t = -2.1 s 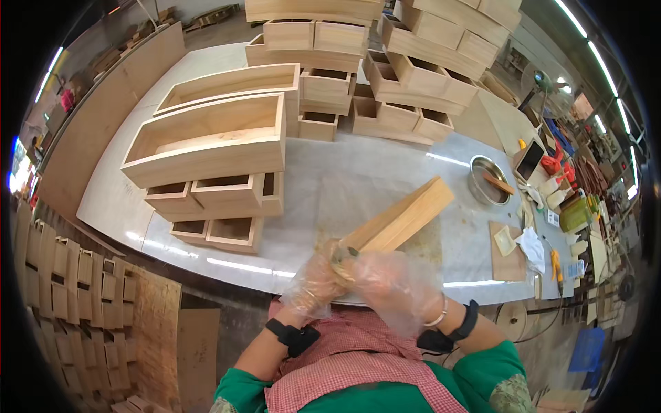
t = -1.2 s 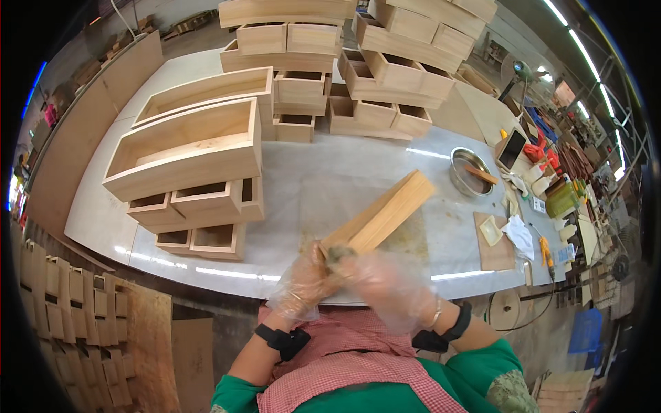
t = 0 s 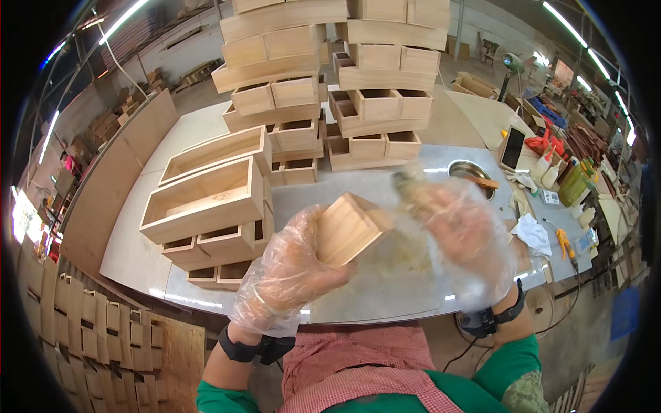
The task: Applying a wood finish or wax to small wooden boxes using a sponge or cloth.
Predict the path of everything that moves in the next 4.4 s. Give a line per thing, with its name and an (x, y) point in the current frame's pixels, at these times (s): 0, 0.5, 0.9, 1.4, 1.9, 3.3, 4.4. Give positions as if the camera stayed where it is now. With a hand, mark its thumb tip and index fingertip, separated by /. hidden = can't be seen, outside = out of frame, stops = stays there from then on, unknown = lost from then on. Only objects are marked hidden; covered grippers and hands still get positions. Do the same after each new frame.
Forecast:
long wooden box with finish: (349, 231) (386, 184) (378, 176) (376, 184) (371, 194) (371, 194) (371, 213)
stained applicator cloth: (411, 188) (361, 195) (353, 180) (366, 182) (403, 150) (402, 144) (445, 178)
left hand: (344, 265)/(319, 212) (387, 239)/(369, 192) (380, 226)/(368, 181) (382, 215)/(359, 176) (374, 213)/(352, 173) (377, 214)/(352, 173) (370, 244)/(348, 212)
right hand: (434, 212)/(411, 187) (394, 210)/(379, 191) (382, 210)/(364, 193) (393, 208)/(384, 191) (419, 168)/(396, 155) (427, 159)/(409, 147) (457, 208)/(449, 193)

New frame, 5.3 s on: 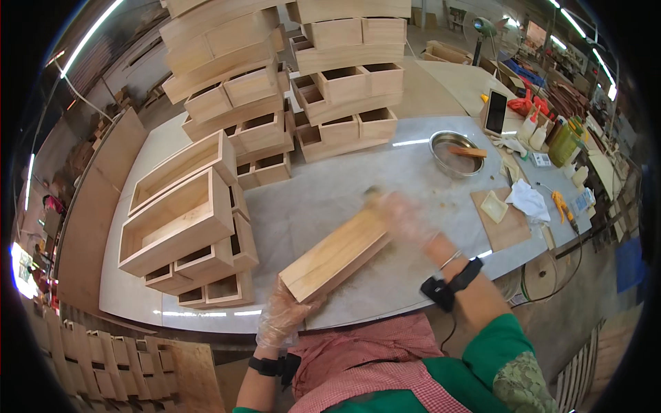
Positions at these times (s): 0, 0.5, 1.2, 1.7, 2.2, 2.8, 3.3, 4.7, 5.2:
long wooden box with finish: (336, 256) (340, 251) (337, 250) (337, 248) (341, 248) (352, 238) (346, 245) (338, 239) (337, 214)
stained applicator cloth: (374, 197) (386, 188) (347, 242) (381, 194) (315, 247) (291, 260) (282, 277) (419, 165) (346, 171)
left hand: (326, 298)/(302, 270) (323, 296)/(304, 275) (321, 296)/(308, 271) (320, 298)/(304, 273) (324, 295)/(301, 271) (330, 289)/(307, 266) (327, 290)/(309, 271) (314, 285)/(281, 249) (349, 238)/(313, 183)
right hand: (372, 220)/(366, 217) (386, 207)/(380, 197) (352, 262)/(345, 253) (383, 211)/(380, 197) (332, 276)/(331, 272) (311, 282)/(296, 278) (305, 297)/(293, 294) (417, 179)/(409, 171) (362, 193)/(342, 167)

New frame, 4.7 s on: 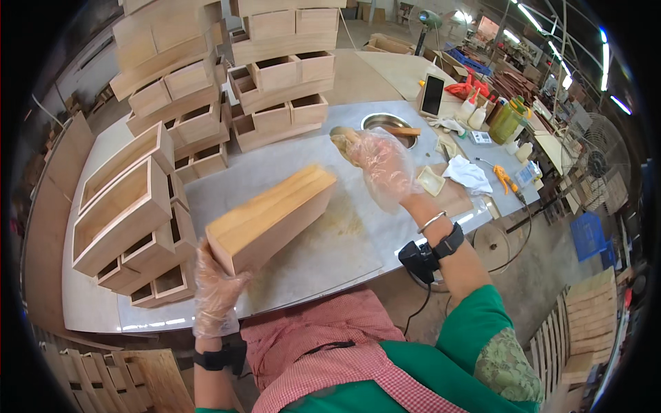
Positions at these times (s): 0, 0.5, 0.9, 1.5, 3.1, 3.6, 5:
long wooden box with finish: (272, 219) (264, 188) (260, 187) (252, 178) (254, 169) (263, 179) (257, 181)
stained applicator cloth: (345, 141) (268, 146) (253, 139) (236, 159) (232, 169) (279, 117) (287, 143)
left hand: (253, 266)/(219, 234) (276, 211)/(240, 161) (281, 209)/(246, 172) (275, 204)/(243, 173) (273, 206)/(239, 177) (271, 209)/(239, 179) (269, 207)/(237, 184)
right hand: (343, 155)/(336, 148) (282, 163)/(266, 143) (280, 165)/(259, 163) (255, 172)/(238, 163) (263, 187)/(244, 178) (294, 132)/(269, 119) (302, 144)/(278, 133)

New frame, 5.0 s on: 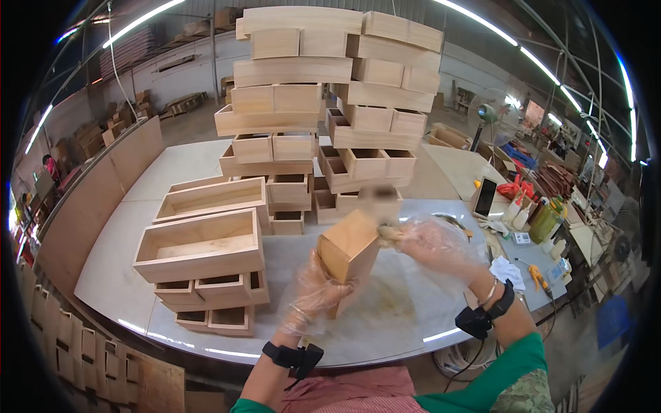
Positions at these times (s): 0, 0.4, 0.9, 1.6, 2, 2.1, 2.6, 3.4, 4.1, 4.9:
long wooden box with finish: (349, 256) (352, 260) (348, 256) (348, 271) (340, 299) (335, 299) (326, 286) (326, 286) (326, 286) (314, 304)
stained applicator cloth: (389, 234) (353, 206) (371, 225) (464, 210) hidden hidden hidden hidden hidden (452, 241)
left hand: (357, 281)/(330, 253) (355, 281)/(332, 254) (356, 280)/(333, 253) (349, 274)/(340, 235) (355, 281)/(347, 267) (350, 279)/(339, 264) (423, 315)/(448, 279) (423, 327)/(449, 303) (408, 321)/(425, 294) (303, 363)/(261, 318)
right hand: (403, 238)/(383, 223) (361, 214)/(347, 204) (379, 260)/(366, 253) (459, 227)/(457, 218) (434, 276)/(433, 276) (433, 282)/(432, 282) (402, 288)/(394, 278) (390, 308)/(382, 301) (380, 304)/(369, 298) (451, 243)/(453, 241)

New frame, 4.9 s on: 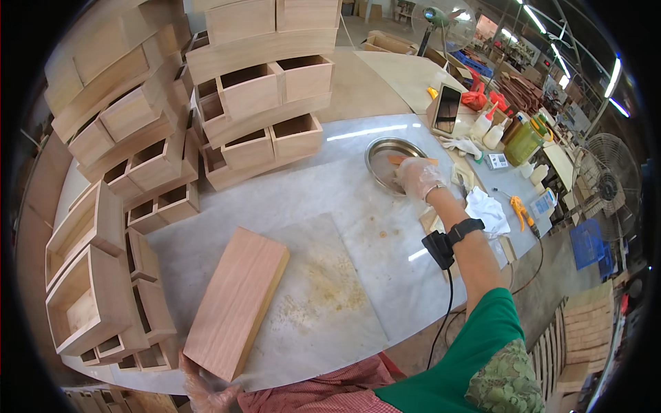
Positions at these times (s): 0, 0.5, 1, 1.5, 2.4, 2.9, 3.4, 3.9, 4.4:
long wooden box with finish: (238, 301) (235, 303) (270, 298) (275, 299) (280, 290) (284, 293) (279, 295) (272, 297) (266, 305)
stained applicator cloth: (401, 173) (408, 169) (290, 265) (313, 212) (241, 305) (233, 305) (265, 335) (326, 246) (277, 235)
left hand: (243, 389)/(184, 344) (248, 375)/(199, 340) (270, 370)/(224, 336) (271, 366)/(234, 336) (270, 361)/(234, 332) (274, 368)/(236, 336) (273, 365)/(230, 331) (270, 366)/(228, 333) (271, 367)/(229, 338)
right hand: (400, 176)/(402, 173) (417, 184)/(404, 169) (295, 289)/(281, 275) (321, 229)/(315, 220) (263, 327)/(249, 320) (264, 325)/(243, 320) (281, 353)/(271, 348) (332, 266)/(321, 258) (291, 249)/(286, 242)

